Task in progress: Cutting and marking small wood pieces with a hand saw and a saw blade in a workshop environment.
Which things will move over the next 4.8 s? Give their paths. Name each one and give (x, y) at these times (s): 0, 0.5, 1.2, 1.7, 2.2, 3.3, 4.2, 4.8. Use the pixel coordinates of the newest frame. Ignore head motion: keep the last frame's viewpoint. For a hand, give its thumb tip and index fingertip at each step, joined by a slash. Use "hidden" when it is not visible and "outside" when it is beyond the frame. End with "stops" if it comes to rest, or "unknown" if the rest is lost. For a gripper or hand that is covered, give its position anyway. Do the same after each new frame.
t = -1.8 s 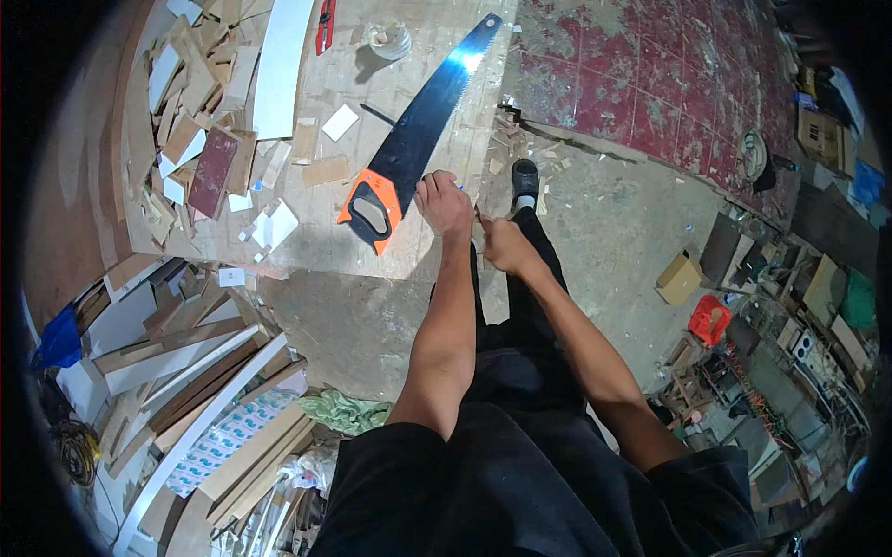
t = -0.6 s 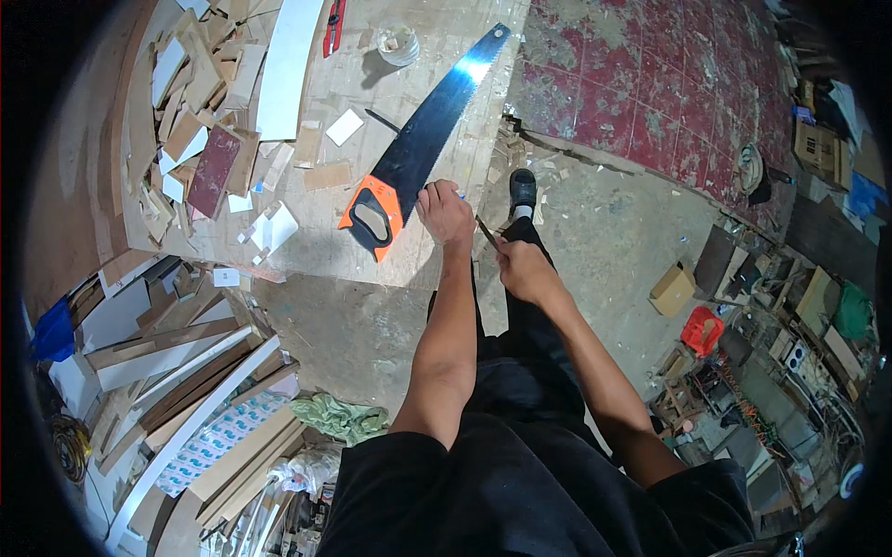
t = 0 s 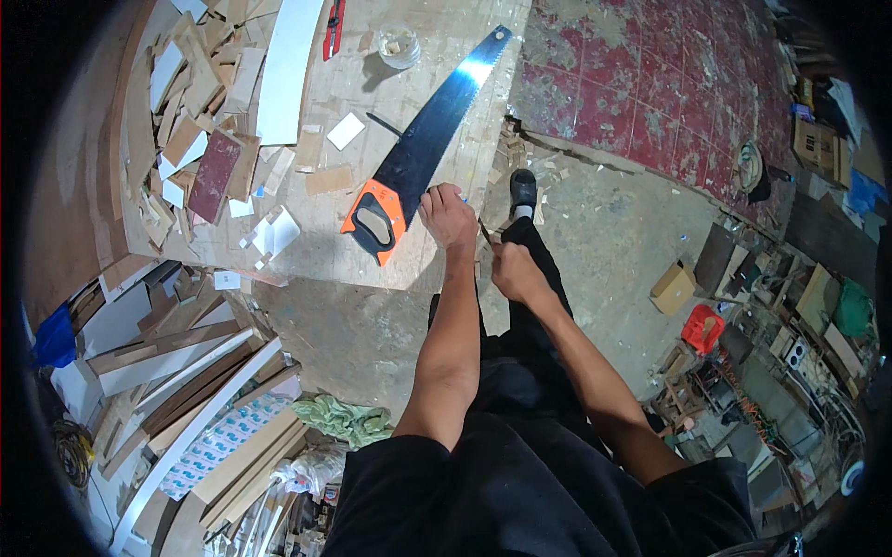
thin dark hacksaw blade: (489, 240) (489, 249) (492, 233) (483, 244) (486, 252) (488, 244) (483, 265) (484, 242)
right hand: (500, 258)/(496, 248) (496, 270)/(490, 260) (499, 256)/(494, 239) (491, 264)/(488, 256) (493, 273)/(489, 251) (496, 267)/(491, 249) (482, 273)/(473, 287) (475, 267)/(485, 262)

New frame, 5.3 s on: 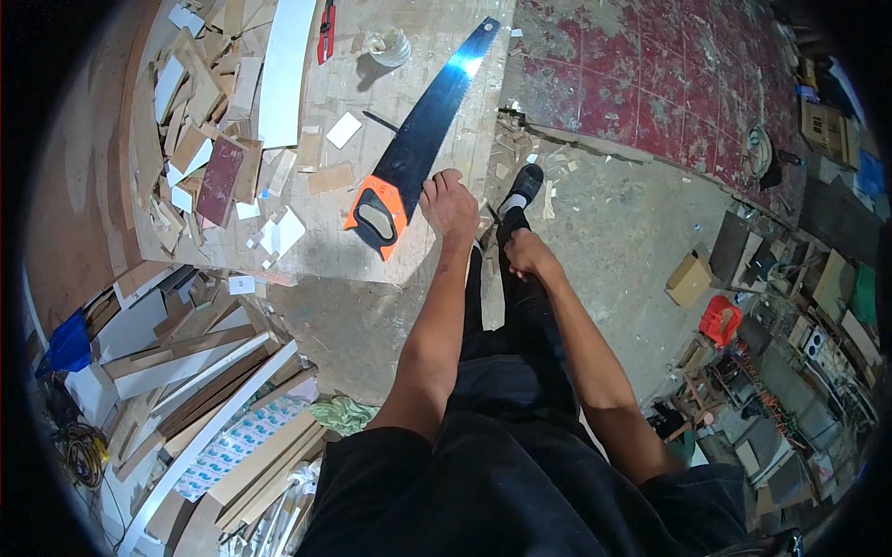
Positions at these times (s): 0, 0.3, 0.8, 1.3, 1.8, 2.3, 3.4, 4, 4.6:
thin dark hacksaw blade: (500, 226) (495, 232) (501, 216) (554, 209) (569, 211) (611, 216) (506, 224) (502, 224) (491, 240)
small plywood block: hidden hidden (477, 220) (493, 265) (488, 316) (499, 333) (472, 226) stops
left hand: (458, 185)/(457, 174) (454, 187)/(455, 177) (450, 184)/(449, 179) (493, 279)/(488, 249) (482, 326)/(476, 291) (499, 346)/(491, 326) (469, 234)/(469, 221) stops
right hand: (512, 254)/(512, 256) (498, 246)/(492, 253) (485, 228)/(484, 224) (518, 268)/(509, 249) (506, 335)/(510, 284) (520, 337)/(523, 294) (486, 229)/(484, 226) (484, 231)/(483, 228) (489, 257)/(488, 252)

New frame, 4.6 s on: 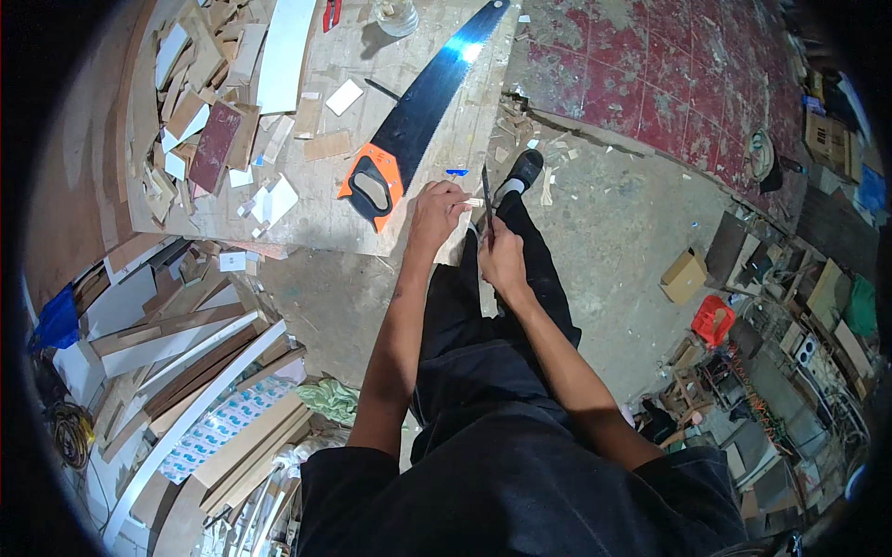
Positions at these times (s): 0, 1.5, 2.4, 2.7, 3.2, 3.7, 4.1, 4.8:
left hand: (465, 207)/(467, 196) (464, 207)/(465, 195) (463, 193)/(468, 189) (463, 195)/(467, 190) (463, 201)/(467, 194) (462, 197)/(462, 191) (460, 164)/(461, 148) (468, 161)/(464, 150)

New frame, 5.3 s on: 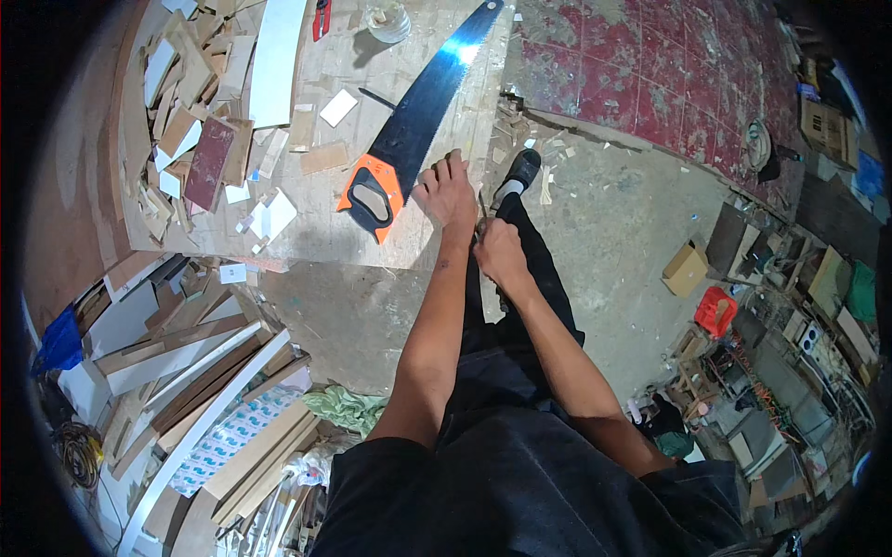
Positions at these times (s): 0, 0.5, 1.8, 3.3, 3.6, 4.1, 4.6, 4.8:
left hand: (462, 164)/(455, 155) (461, 173)/(458, 161) (464, 173)/(464, 161) (461, 174)/(461, 172) (456, 180)/(456, 174) stops
right hand: (484, 234)/(487, 234) (483, 228)/(486, 227) (496, 230)/(494, 226) (495, 228)/(496, 235) (493, 235)/(492, 239) (488, 240)/(485, 227) (491, 255)/(486, 234) (491, 249)/(487, 231)

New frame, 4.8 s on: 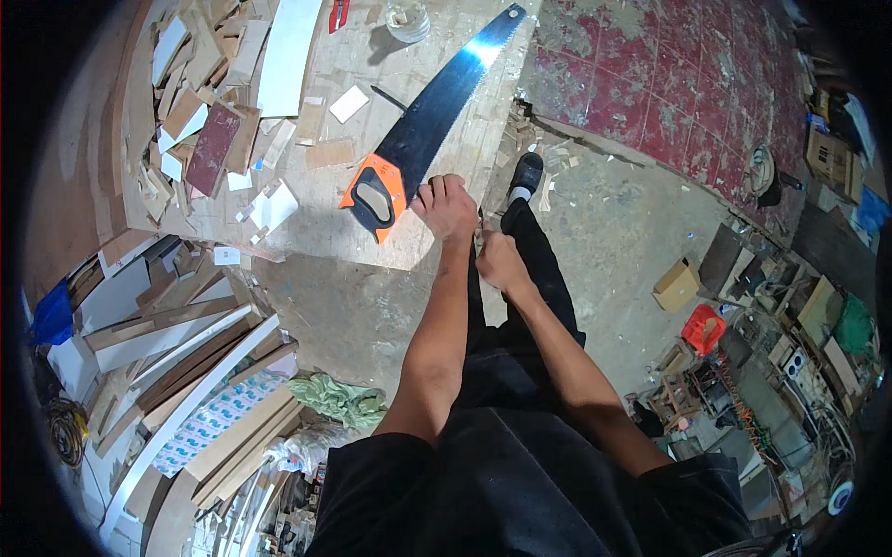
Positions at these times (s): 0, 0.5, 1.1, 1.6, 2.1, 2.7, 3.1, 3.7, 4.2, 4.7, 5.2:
thin dark hacksaw blade: (482, 227) (483, 237) (480, 234) (476, 244) (480, 235) (477, 238) (474, 243) (477, 241) (479, 239) (485, 223) (481, 219)
right hand: (486, 257)/(484, 240) (484, 268)/(485, 233) (481, 264)/(482, 233) (483, 276)/(485, 244) (483, 264)/(485, 235) (479, 274)/(479, 245) (479, 276)/(481, 244) (482, 277)/(481, 245) (487, 261)/(484, 243) (489, 245)/(488, 241) (490, 245)/(487, 234)

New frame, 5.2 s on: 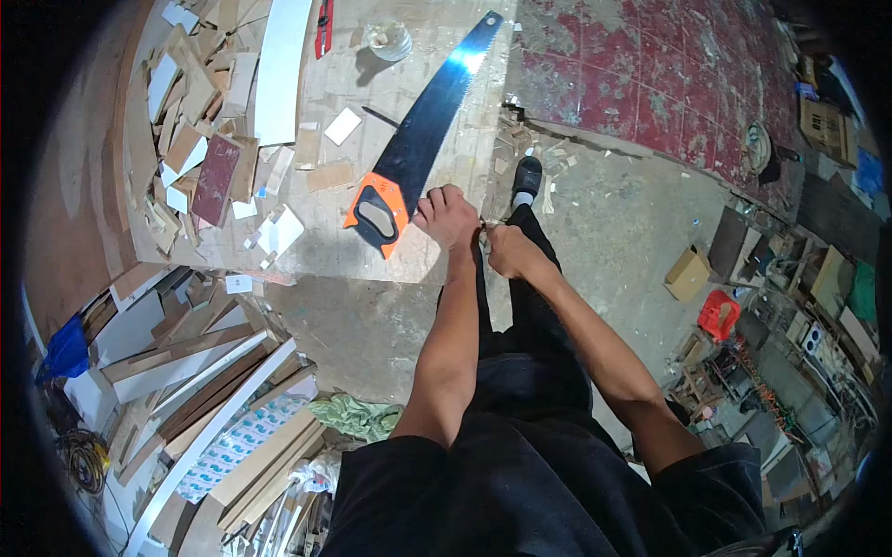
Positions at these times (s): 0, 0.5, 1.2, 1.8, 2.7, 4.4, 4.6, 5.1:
thin dark hacksaw blade: (485, 226) (486, 234) (484, 240) stops
right hand: (496, 251)/(493, 240) (504, 254)/(496, 245) (500, 265)/(490, 248) (498, 256)/(487, 241) (501, 268)/(491, 255) (495, 274)/(490, 253) (494, 278)/(489, 255) (490, 271)/(487, 238)

